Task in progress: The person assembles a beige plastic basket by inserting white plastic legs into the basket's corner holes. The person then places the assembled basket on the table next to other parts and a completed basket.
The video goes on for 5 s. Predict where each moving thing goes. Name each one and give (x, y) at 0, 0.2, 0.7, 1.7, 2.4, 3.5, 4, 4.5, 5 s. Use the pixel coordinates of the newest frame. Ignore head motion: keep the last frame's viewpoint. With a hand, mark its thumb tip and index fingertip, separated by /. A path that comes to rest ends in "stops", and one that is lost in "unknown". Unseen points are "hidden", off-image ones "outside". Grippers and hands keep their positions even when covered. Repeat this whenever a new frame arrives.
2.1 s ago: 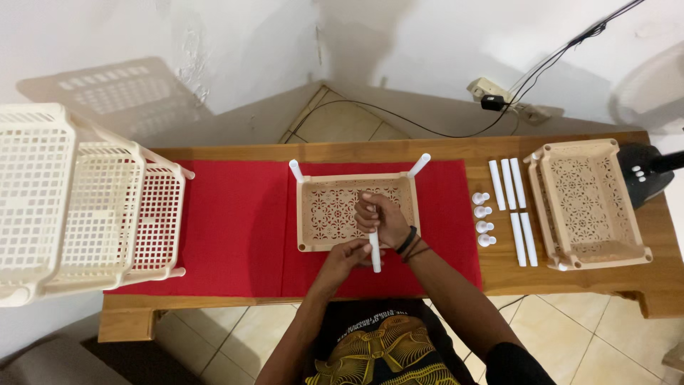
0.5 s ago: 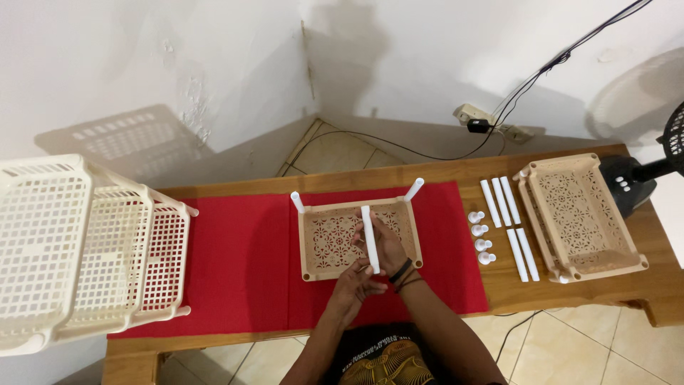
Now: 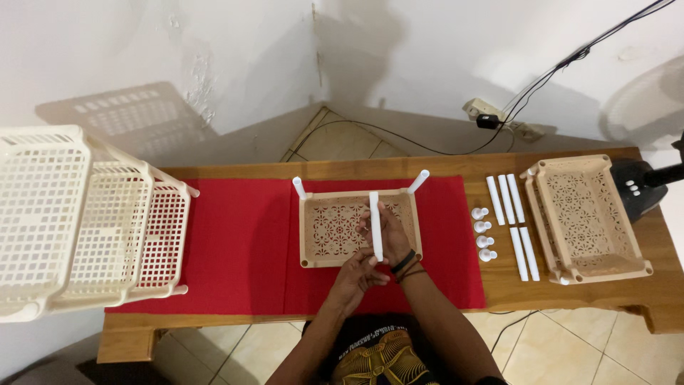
white plastic tube leg: (376, 227) (374, 226) (374, 233) (368, 229) (372, 216) stops
left hand: (372, 258)/(379, 253) (370, 256)/(375, 250) (371, 264)/(377, 258) (356, 218)/(367, 213) (363, 186)/(370, 177) (337, 223)/(342, 215) (334, 216)/(336, 209) (341, 233)/(343, 226) (343, 202)/(347, 198)
right hand: (382, 203)/(366, 202) (381, 207)/(364, 208) (379, 216)/(362, 216) (380, 235)/(367, 231) (379, 242)/(377, 238) (400, 216)/(400, 204) (398, 220)/(395, 210) (399, 204)/(395, 193) (388, 236)/(387, 228)

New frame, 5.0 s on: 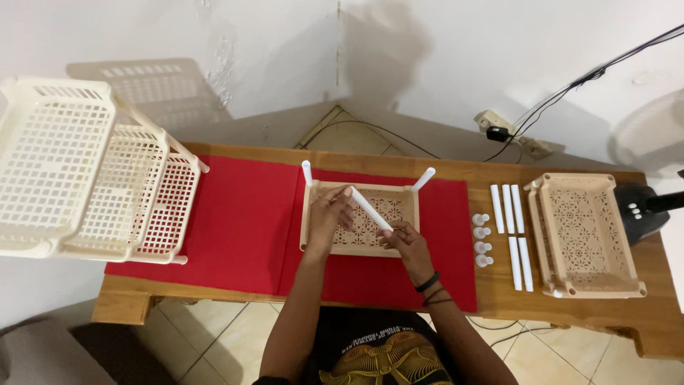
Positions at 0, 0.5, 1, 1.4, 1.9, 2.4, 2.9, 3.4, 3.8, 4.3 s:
left hand: (348, 193)/(352, 190) (366, 211)/(381, 218) (376, 242)/(367, 226) (373, 240)/(374, 240) (369, 234)/(371, 239) (371, 236)/(372, 241) (376, 238)/(376, 241) (370, 237)/(369, 239) (370, 237)/(382, 242) (377, 236)/(380, 241)
right hand: (388, 232)/(387, 226) (384, 213)/(379, 202) (383, 191)/(370, 185) (379, 191)/(366, 188) (381, 185)/(368, 182) (377, 187)/(364, 186) (377, 188)/(364, 187) stops

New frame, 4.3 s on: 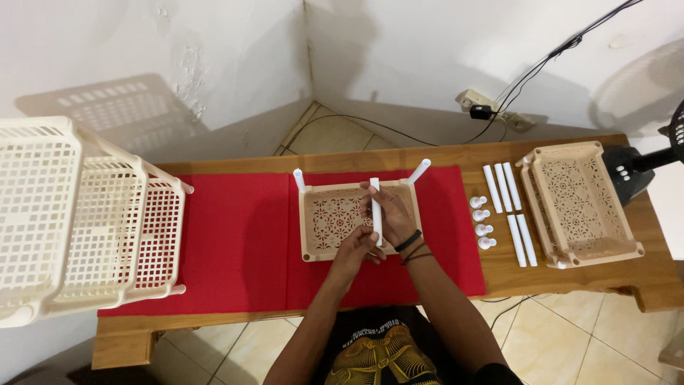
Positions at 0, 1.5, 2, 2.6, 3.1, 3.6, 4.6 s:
white plastic tube leg: (376, 212) (375, 214) (372, 219) (391, 219) (476, 228) (519, 230) (499, 239)
left hand: (375, 233)/(379, 237) (370, 234)/(377, 239) (370, 241)/(376, 245) (391, 242)/(398, 245) (477, 250)/(481, 255) (522, 253)/(523, 254) (514, 263)/(498, 259)
right hand: (372, 188)/(360, 188) (377, 192)/(361, 186) (380, 199)/(363, 205) (399, 200)/(386, 191) (485, 201)/(470, 188) (526, 202)/(511, 197) (498, 219)/(491, 219)

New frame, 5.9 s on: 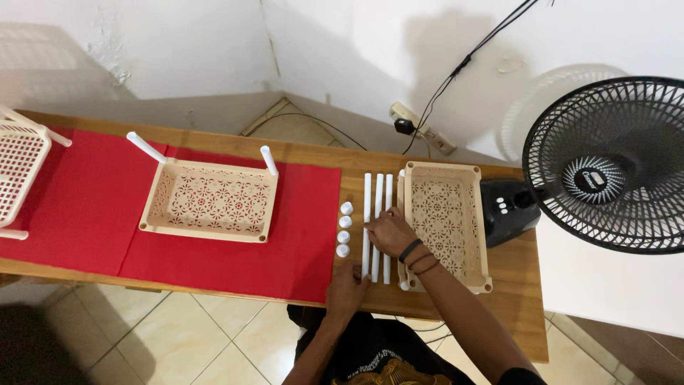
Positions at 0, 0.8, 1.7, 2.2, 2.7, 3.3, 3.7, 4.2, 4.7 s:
left hand: (369, 276)/(360, 267) (372, 276)/(358, 265) (370, 239)/(355, 208) (324, 229)/(312, 201) (236, 208)/(220, 183) (162, 188)/(166, 185) (138, 195)/(141, 191) (132, 197)/(132, 194) (133, 184)/(141, 194)
right hand: (370, 233)/(367, 229) (382, 237)/(378, 225) (383, 242)/(405, 205) (350, 243)/(368, 203) (252, 222)/(272, 181) (181, 202)/(198, 160) (154, 215)/(147, 157) (143, 209)/(132, 150) (143, 198)/(142, 147)

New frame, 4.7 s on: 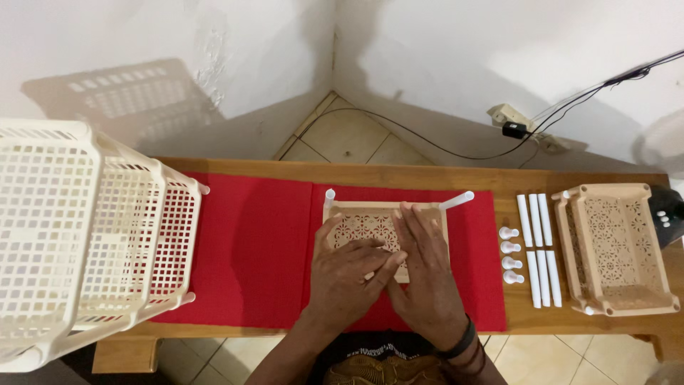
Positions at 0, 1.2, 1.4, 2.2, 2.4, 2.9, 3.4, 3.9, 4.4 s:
left hand: (400, 258)/(391, 264) (346, 213)/(336, 205) (348, 222)/(330, 201) (343, 232)/(327, 210) (343, 226)/(330, 211) (344, 211)/(338, 210) (341, 215)/(330, 203) (346, 211)/(336, 210) (348, 214)/(337, 202)
right hand: (386, 266)/(399, 213) (323, 198)/(325, 198) (325, 194)/(325, 205) (322, 186)/(335, 208) (314, 194)/(334, 211) (322, 190)/(328, 205) (317, 190)/(335, 206) (330, 190)/(333, 204) (326, 180)/(340, 202)

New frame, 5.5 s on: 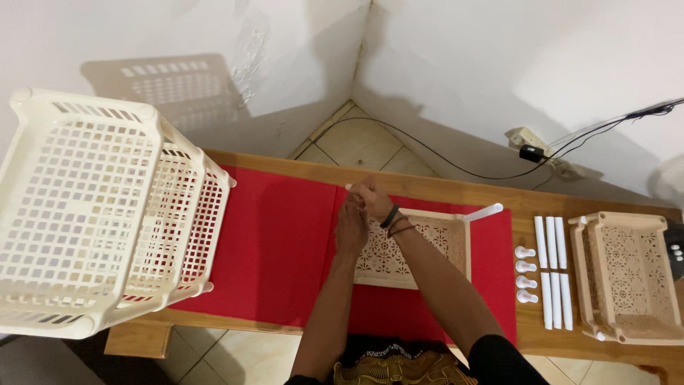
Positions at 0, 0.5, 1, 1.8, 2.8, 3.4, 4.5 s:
left hand: (363, 210)/(357, 201) (369, 207)/(356, 196) (361, 206)/(355, 200) (363, 211)/(352, 196) (362, 206)/(353, 197) (362, 197)/(350, 191) (362, 199)/(347, 191)
right hand: (348, 186)/(366, 201) (354, 183)/(356, 201) (343, 174)/(362, 191) (347, 178)/(354, 197) (353, 196)/(353, 183) (355, 189)/(355, 177) (363, 186)/(345, 179)

